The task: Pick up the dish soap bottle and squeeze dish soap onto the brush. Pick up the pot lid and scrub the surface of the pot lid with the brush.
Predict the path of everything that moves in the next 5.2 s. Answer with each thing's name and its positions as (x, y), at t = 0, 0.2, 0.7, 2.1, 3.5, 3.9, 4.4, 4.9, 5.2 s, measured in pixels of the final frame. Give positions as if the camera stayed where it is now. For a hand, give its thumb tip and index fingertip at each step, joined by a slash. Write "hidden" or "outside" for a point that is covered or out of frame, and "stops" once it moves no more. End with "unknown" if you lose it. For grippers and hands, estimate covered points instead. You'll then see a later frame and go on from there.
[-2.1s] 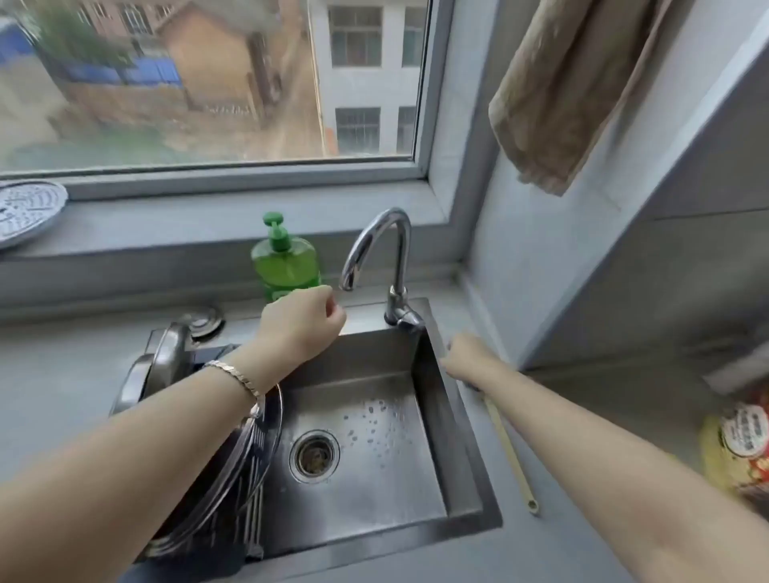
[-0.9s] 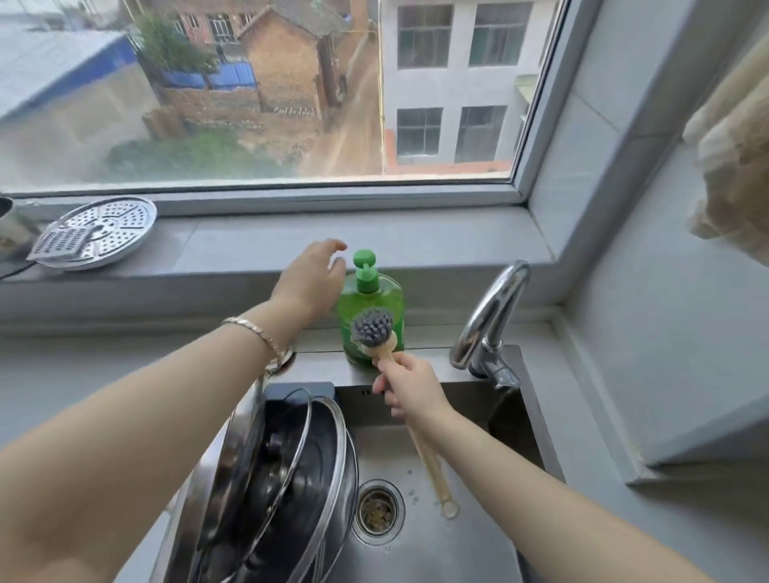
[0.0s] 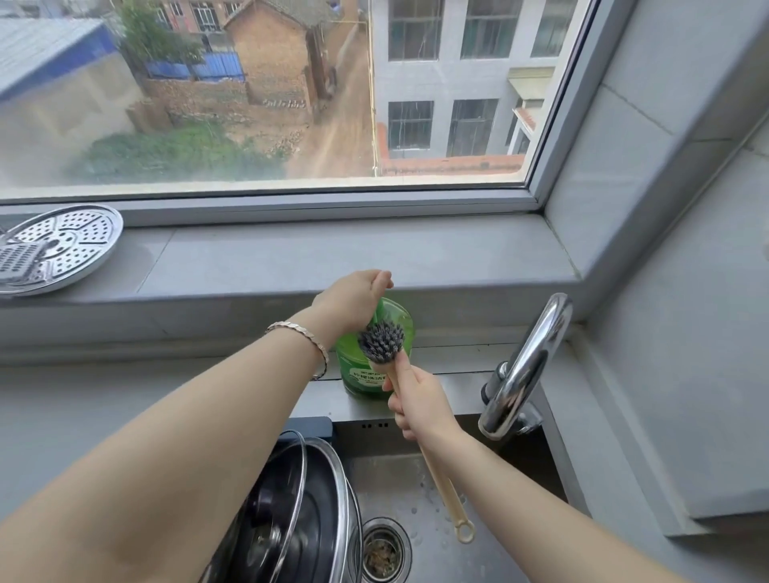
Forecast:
wooden-handled dish brush: (411, 409) (410, 403) (429, 459) (547, 531) outside (519, 543) outside (507, 524) (503, 500)
left hand: (385, 268)/(391, 285) (383, 264)/(390, 278) (327, 335)/(335, 316) (330, 556)/(343, 515) (390, 515)/(415, 570) (394, 517)/(408, 568) (418, 528)/outside (429, 539)/outside (449, 574)/outside
right hand: (398, 344)/(389, 387) (397, 338)/(387, 380) (403, 392)/(399, 448) (552, 538)/(538, 569) outside/(455, 539) (504, 540)/(484, 485) outside (494, 501)/(501, 503) (485, 486)/(504, 504)

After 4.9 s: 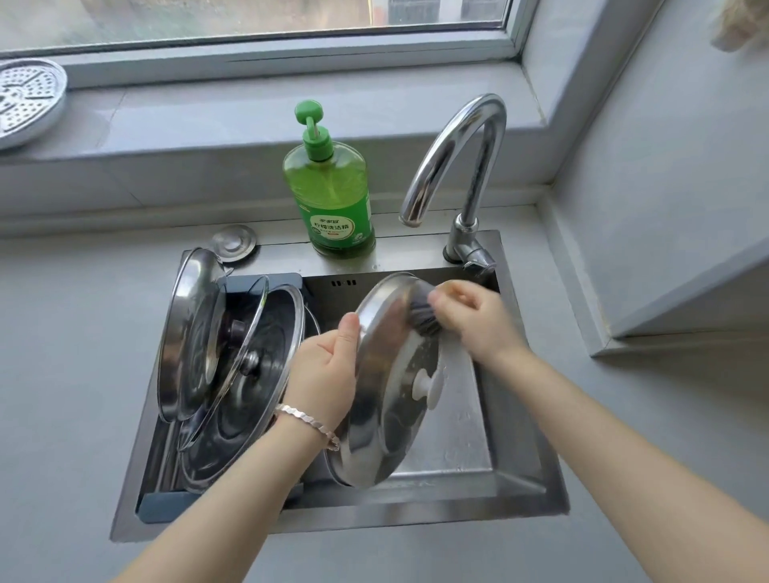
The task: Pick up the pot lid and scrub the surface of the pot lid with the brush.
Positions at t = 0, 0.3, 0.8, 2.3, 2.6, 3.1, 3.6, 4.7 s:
wooden-handled dish brush: (429, 313) (430, 298) (404, 313) (390, 346) (387, 333) (399, 303) (434, 300) (430, 304)
steel pot lid with white knob: (387, 380) (392, 403) (387, 411) (379, 381) (383, 388) (388, 406) (392, 417) (382, 380)
left hand: (352, 311)/(334, 369) (369, 338)/(349, 398) (367, 338)/(347, 406) (331, 285)/(328, 348) (331, 297)/(323, 358) (359, 321)/(337, 391) (375, 344)/(350, 413) (310, 302)/(335, 338)
right hand: (418, 294)/(427, 299) (414, 288)/(430, 301) (400, 308)/(406, 316) (374, 359)/(367, 306) (377, 336)/(371, 297) (396, 301)/(394, 304) (428, 286)/(431, 312) (430, 282)/(430, 306)

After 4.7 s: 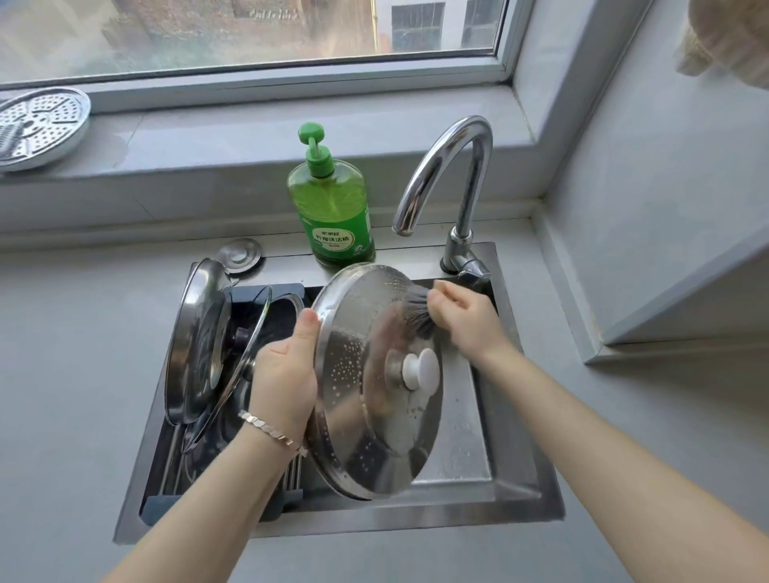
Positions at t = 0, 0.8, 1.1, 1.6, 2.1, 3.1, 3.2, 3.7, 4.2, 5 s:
wooden-handled dish brush: (423, 309) (418, 364) (413, 366) (422, 357) (396, 361) (471, 361) (456, 350) (465, 342) (437, 285) (465, 365)
steel pot lid with white knob: (376, 380) (347, 338) (359, 352) (349, 343) (328, 321) (388, 357) (384, 349) (395, 375) (406, 399) (383, 359)
left hand: (309, 306)/(332, 340) (261, 285)/(290, 323) (268, 298)/(298, 337) (256, 297)/(291, 331) (232, 315)/(263, 320) (310, 283)/(343, 326) (308, 277)/(346, 311) (342, 306)/(356, 357) (358, 324)/(353, 389) (316, 295)/(338, 336)
right hand: (422, 289)/(422, 311) (417, 351)/(410, 352) (408, 346)/(410, 362) (416, 334)/(426, 352) (384, 361)/(387, 365) (473, 343)/(480, 362) (467, 337)/(465, 354) (467, 326)/(473, 346) (445, 265)/(443, 287) (462, 345)/(469, 366)

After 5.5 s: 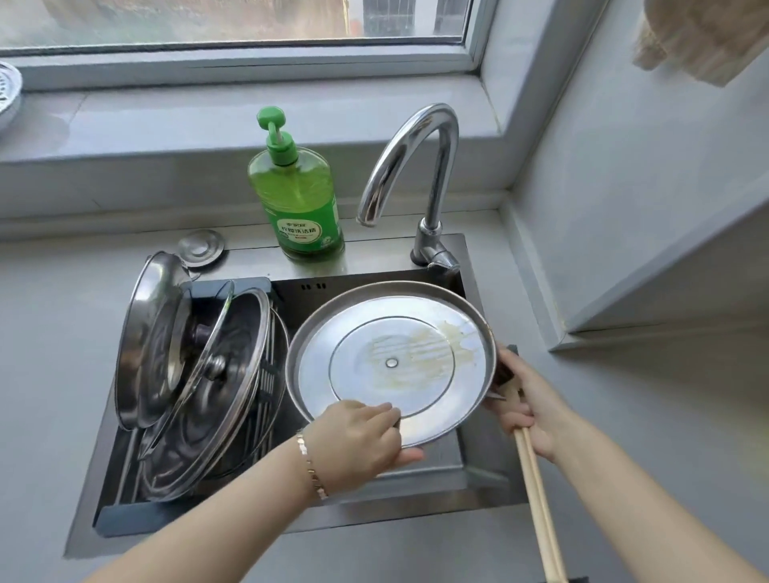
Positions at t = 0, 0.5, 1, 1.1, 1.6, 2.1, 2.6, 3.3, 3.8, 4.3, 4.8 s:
wooden-handled dish brush: (526, 451) (514, 457) (541, 415) (532, 410) (380, 423) (415, 396) (388, 422) (383, 396) (373, 405) (422, 273) (429, 291)
steel pot lid with white knob: (392, 362) (410, 369) (367, 368) (367, 367) (378, 377) (372, 386) (375, 389) (400, 439) (411, 440) (324, 409) (289, 410)
left hand: (423, 434)/(377, 443) (334, 368)/(299, 348) (277, 361)/(288, 375) (293, 373)/(293, 369) (297, 380)/(298, 390) (290, 389)/(288, 404) (296, 386)/(292, 328) (316, 415)/(323, 357) (320, 416)/(329, 359) (240, 382)/(248, 316) (204, 378)/(217, 304)
right hand: (488, 344)/(485, 365) (486, 402)/(504, 403) (482, 364)/(515, 336) (489, 367)/(524, 315) (367, 437)/(374, 363) (407, 408)/(418, 352) (378, 438)/(364, 376) (375, 414)/(366, 366) (365, 426)/(357, 370) (411, 273)/(414, 257) (421, 301)/(428, 286)

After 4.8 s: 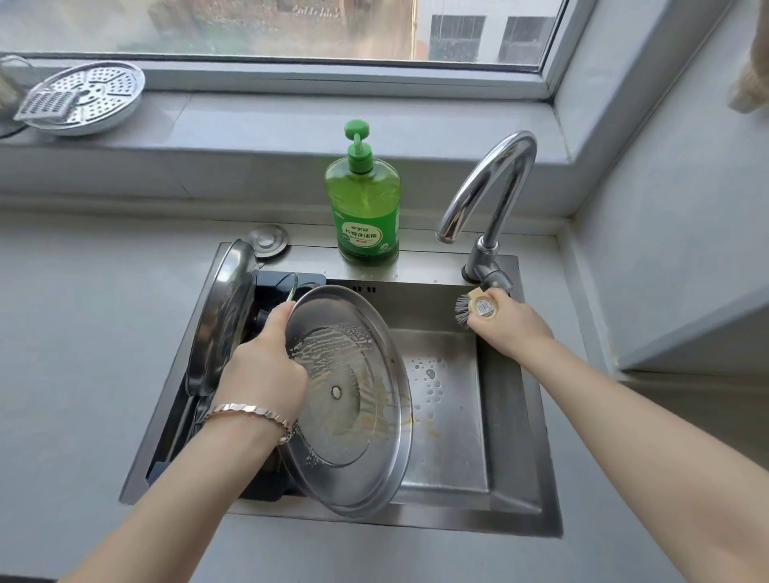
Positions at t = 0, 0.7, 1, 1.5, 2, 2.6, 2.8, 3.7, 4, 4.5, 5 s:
wooden-handled dish brush: (482, 308) (454, 330) (483, 294) (470, 268) (416, 404) (443, 343) (409, 393) (419, 343) (421, 335) (407, 403) (400, 369)
steel pot lid with white knob: (345, 399) (336, 404) (354, 403) (384, 390) (404, 388) (441, 409) (446, 408) (451, 430) (447, 423) (448, 397) (440, 386)
left hand: (275, 357)/(293, 291) (264, 361)/(283, 299) (287, 359)/(303, 296) (304, 364)/(315, 312) (325, 373)/(329, 323) (353, 388)/(360, 335) (355, 387)/(361, 336) (363, 396)/(373, 343) (360, 384)/(368, 335) (365, 339)/(379, 357) (356, 340)/(366, 365)
right hand: (473, 316)/(481, 303) (436, 301)/(433, 284) (474, 294)/(478, 311) (458, 266)/(471, 299) (408, 414)/(401, 369) (428, 351)/(433, 310) (393, 406)/(388, 355) (409, 353)/(418, 302) (409, 343)/(420, 292) (376, 417)/(376, 348) (389, 387)/(391, 328)

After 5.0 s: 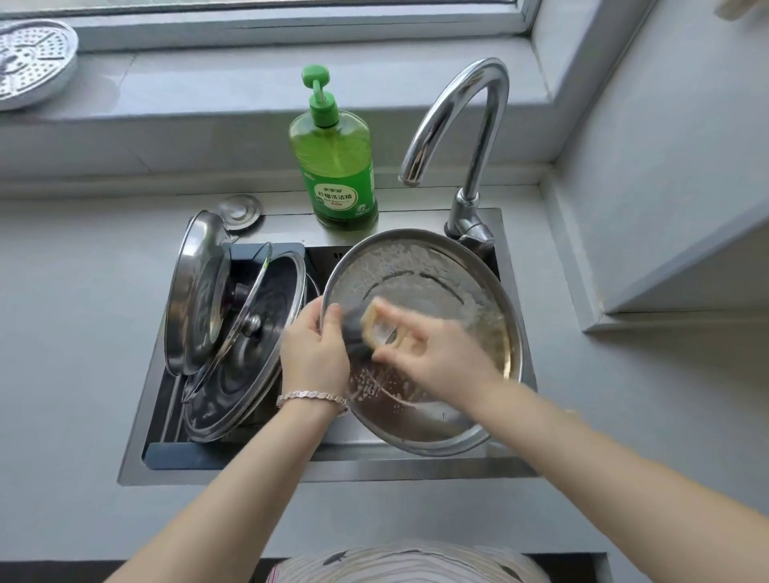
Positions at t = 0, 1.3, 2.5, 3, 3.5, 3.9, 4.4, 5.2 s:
wooden-handled dish brush: (381, 328) (472, 366) (418, 379) (457, 328) (460, 317) (456, 331) (435, 297) (437, 279)
steel pot lid with white knob: (422, 341) (424, 276) (375, 311) (397, 360) (417, 380) (415, 380) (429, 387) (395, 385)
left hand: (333, 302)/(344, 326) (362, 244)/(377, 265) (294, 286)/(296, 246) (331, 315)/(342, 275) (334, 339)/(351, 294) (354, 338)/(364, 293) (348, 352)/(358, 306) (325, 327)/(346, 288)
right hand: (370, 347)/(368, 287) (459, 368)/(463, 329) (412, 391)/(409, 349) (446, 338)/(446, 306) (451, 327)/(462, 291) (440, 329)/(458, 303) (420, 296)/(443, 263) (421, 287)/(441, 250)

